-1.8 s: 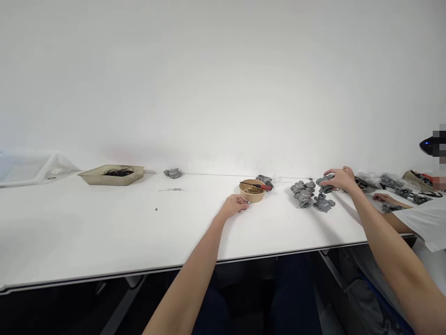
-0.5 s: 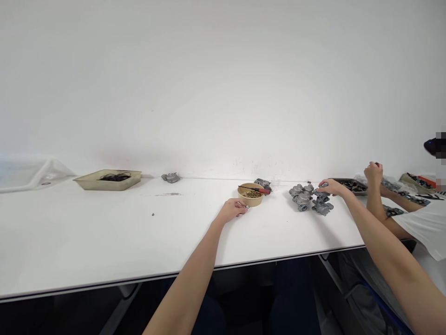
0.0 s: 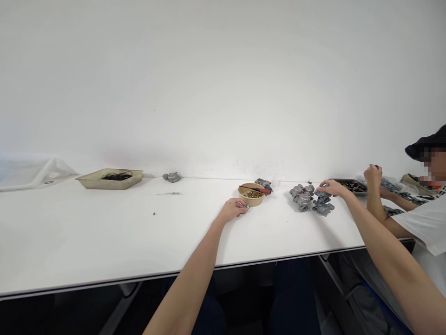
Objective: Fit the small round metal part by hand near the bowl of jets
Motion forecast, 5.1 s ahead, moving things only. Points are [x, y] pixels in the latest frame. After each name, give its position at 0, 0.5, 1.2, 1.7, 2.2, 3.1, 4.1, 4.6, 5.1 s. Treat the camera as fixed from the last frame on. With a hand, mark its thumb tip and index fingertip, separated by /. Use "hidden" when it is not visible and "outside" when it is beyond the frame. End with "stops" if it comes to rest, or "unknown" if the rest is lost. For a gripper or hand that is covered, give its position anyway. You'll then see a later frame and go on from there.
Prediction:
gray metal carburetor body: [297, 192] [297, 192] [297, 192] [297, 192] [297, 192] [297, 192] [297, 192] [298, 192] [304, 185]
right hand: [316, 189]/[320, 188] [318, 188]/[322, 189] [298, 192]/[306, 192] [298, 199]/[304, 193] [300, 204]/[306, 200] [304, 207]/[312, 207] [300, 188]/[301, 183] [291, 192]/[293, 190] [300, 186]/[296, 181]

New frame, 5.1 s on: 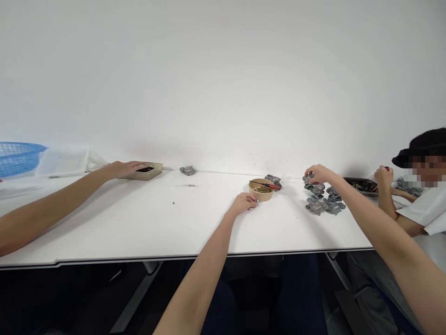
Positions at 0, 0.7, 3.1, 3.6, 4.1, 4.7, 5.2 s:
gray metal carburetor body: [313, 183] [317, 191] stops
right hand: [310, 184]/[305, 179] [319, 194]/[314, 188] unknown

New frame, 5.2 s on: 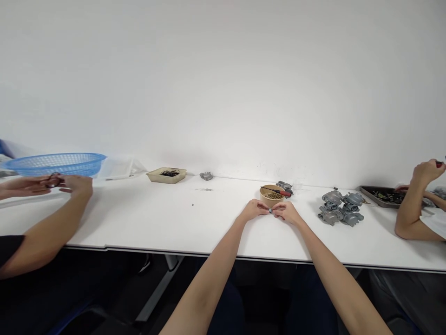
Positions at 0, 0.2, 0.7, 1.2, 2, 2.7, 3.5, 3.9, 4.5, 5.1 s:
small round metal part: [270, 210] [270, 210] [270, 210] [263, 211] [263, 210] [261, 213] [263, 206] stops
left hand: [269, 212]/[269, 209] [269, 214]/[268, 211] [268, 215]/[269, 212] [262, 216]/[260, 212] [262, 216]/[261, 213] [261, 214]/[260, 212] [263, 208]/[263, 206] [263, 205]/[266, 202] [262, 208]/[267, 200] [266, 208]/[268, 202]
right hand: [272, 211]/[272, 210] [272, 213]/[272, 212] [269, 204]/[268, 201] unknown

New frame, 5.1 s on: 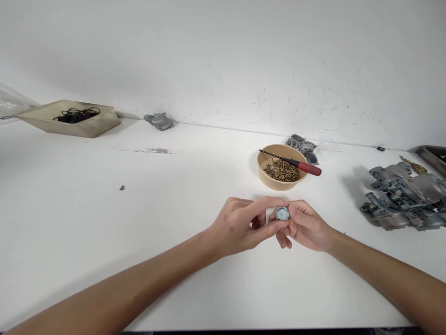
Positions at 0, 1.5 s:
left hand: [281, 221]/[286, 207] [278, 222]/[285, 221]
right hand: [290, 205]/[276, 226] [290, 222]/[274, 223]

